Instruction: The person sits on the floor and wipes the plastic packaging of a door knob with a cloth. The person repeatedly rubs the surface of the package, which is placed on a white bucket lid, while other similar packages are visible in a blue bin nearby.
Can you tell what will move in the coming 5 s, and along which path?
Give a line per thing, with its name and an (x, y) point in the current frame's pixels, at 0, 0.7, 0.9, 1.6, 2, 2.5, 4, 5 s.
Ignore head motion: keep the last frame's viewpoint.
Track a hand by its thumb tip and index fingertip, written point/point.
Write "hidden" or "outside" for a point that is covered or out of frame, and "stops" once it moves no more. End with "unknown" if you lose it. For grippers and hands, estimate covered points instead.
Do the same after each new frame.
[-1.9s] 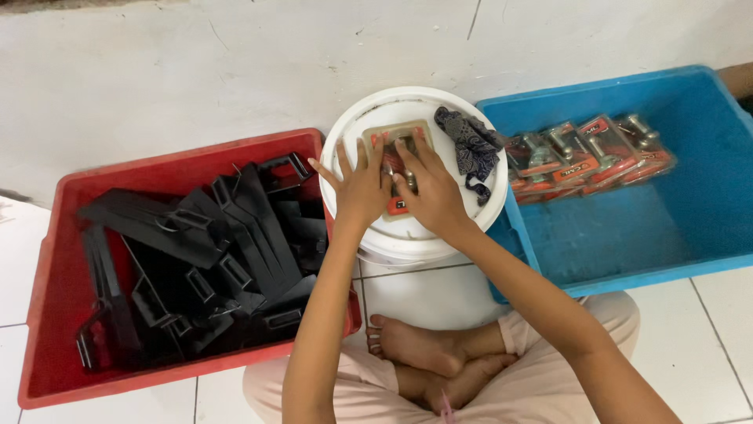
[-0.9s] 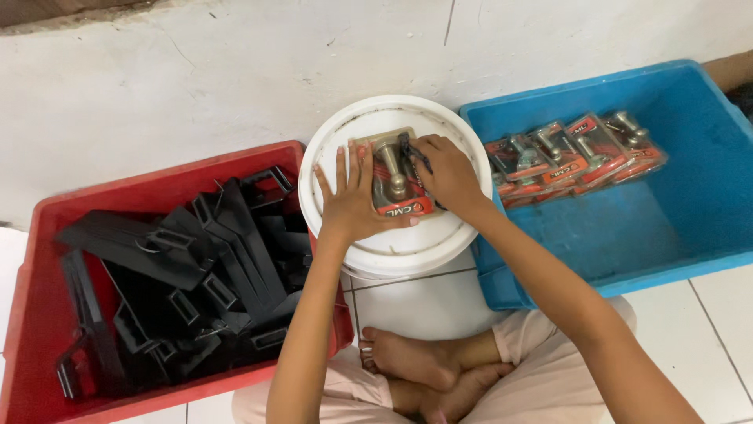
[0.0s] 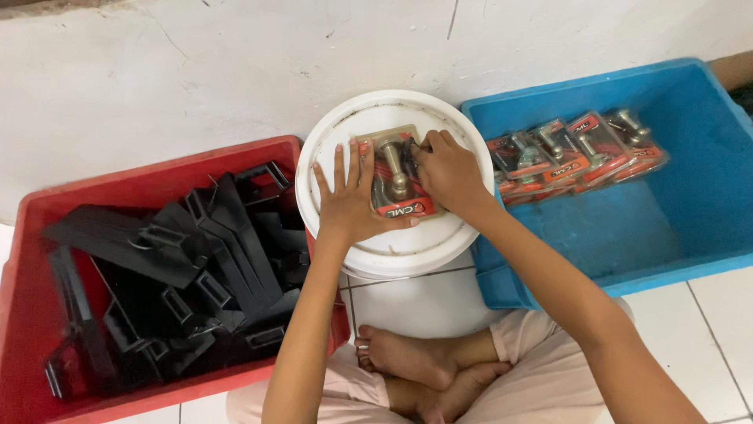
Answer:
dark patterned cloth: (420, 151) (429, 178) (426, 175) (427, 181) (420, 162) (426, 172) (433, 195) (423, 162)
right hand: (422, 163)/(416, 157) (424, 188)/(415, 183) (426, 187)/(414, 176) (434, 192)/(423, 186) (426, 177)/(416, 167) (428, 184)/(421, 165) (435, 202)/(422, 188) (424, 170)/(416, 158)

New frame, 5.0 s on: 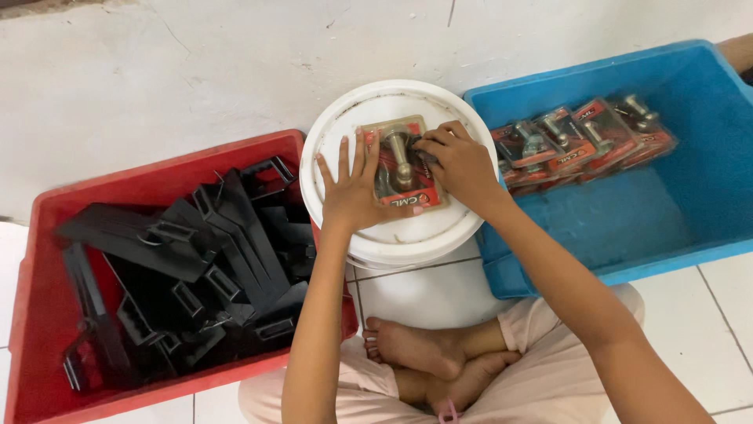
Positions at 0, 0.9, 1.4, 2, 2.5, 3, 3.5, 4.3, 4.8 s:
dark patterned cloth: (426, 151) (426, 157) (430, 154) (428, 158) (434, 177) (430, 169) (419, 126) (427, 155) (432, 174)
right hand: (428, 160)/(419, 148) (430, 166)/(420, 154) (429, 167)/(421, 159) (432, 165)/(422, 156) (435, 184)/(425, 172) (435, 176)/(424, 167) (427, 139)/(420, 131) (435, 166)/(421, 153) (438, 179)/(426, 169)

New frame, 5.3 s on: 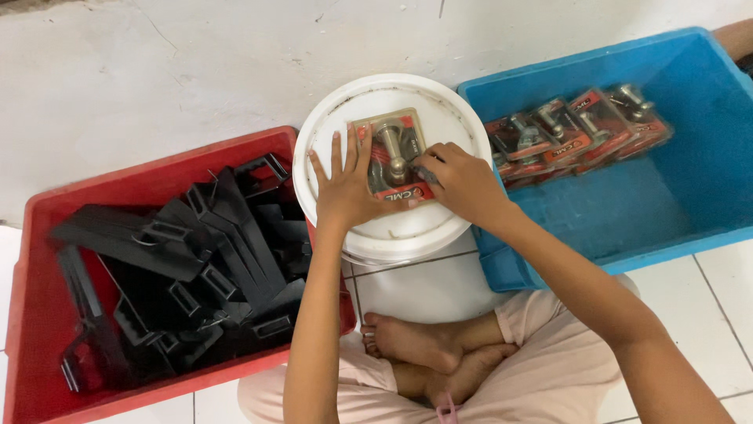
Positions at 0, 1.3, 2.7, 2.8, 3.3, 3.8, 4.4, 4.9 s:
dark patterned cloth: (427, 173) (429, 175) (414, 128) (415, 138) (422, 164) (421, 164) (447, 179) (433, 182)
right hand: (430, 179)/(421, 168) (438, 182)/(426, 176) (416, 141)/(412, 126) (418, 149)/(413, 136) (420, 170)/(413, 157) (425, 168)/(411, 157) (415, 198)/(410, 201) (424, 197)/(412, 202)

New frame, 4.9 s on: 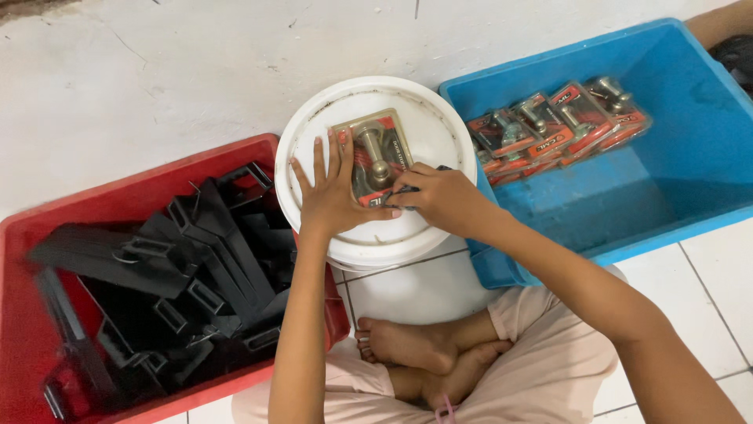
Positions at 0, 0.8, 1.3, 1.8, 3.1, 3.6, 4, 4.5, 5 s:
dark patterned cloth: (418, 184) (404, 153) (413, 172) (401, 141) (403, 154) (421, 187) (430, 185) (420, 183) (397, 143)
right hand: (410, 199)/(397, 205) (417, 157)/(400, 160) (421, 183)/(411, 176) (406, 147)/(395, 136) (402, 163)/(393, 147) (420, 194)/(407, 184) (394, 204)/(386, 205) (419, 197)/(405, 199) (409, 149)/(399, 155)

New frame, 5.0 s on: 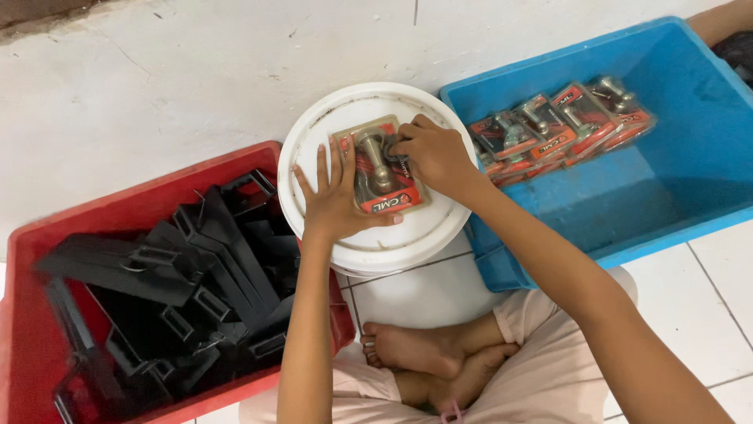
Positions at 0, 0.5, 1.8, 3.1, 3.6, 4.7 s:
dark patterned cloth: (399, 148) (422, 187) (400, 135) (414, 174) (428, 184) (417, 160)
right hand: (411, 154)/(401, 160) (428, 189)/(414, 188) (405, 144)/(403, 142) (421, 184)/(408, 168) (421, 197)/(414, 182) (430, 165)/(418, 165)

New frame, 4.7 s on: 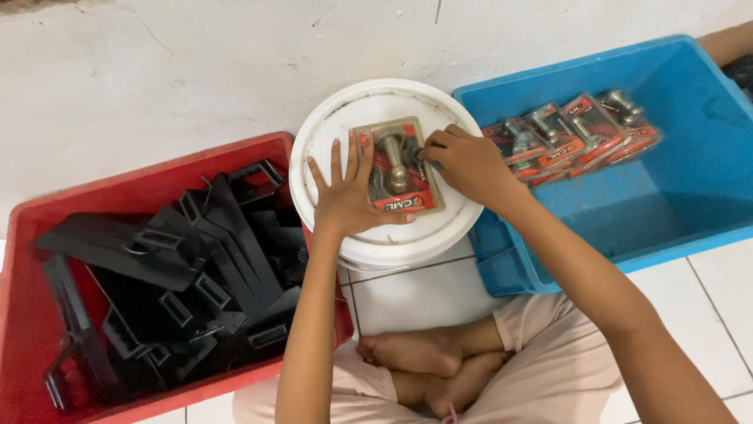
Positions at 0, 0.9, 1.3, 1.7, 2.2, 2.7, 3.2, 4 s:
dark patterned cloth: (431, 158) (427, 160) (430, 191) (438, 165) (438, 167) (435, 168) (423, 164) (428, 174)
left hand: (419, 222)/(370, 135) (380, 170)/(354, 136) (412, 179)/(364, 135) (423, 187)/(357, 139) (431, 195)/(365, 126) (432, 215)/(376, 127) (432, 216)/(380, 127) (432, 212)/(373, 134)
right hand: (443, 163)/(431, 163) (424, 164)/(434, 162) (419, 192)/(429, 186) (435, 167)/(438, 160) (439, 174)/(434, 164) (434, 171)/(424, 168) (431, 173)/(414, 159) (429, 162)/(411, 160)

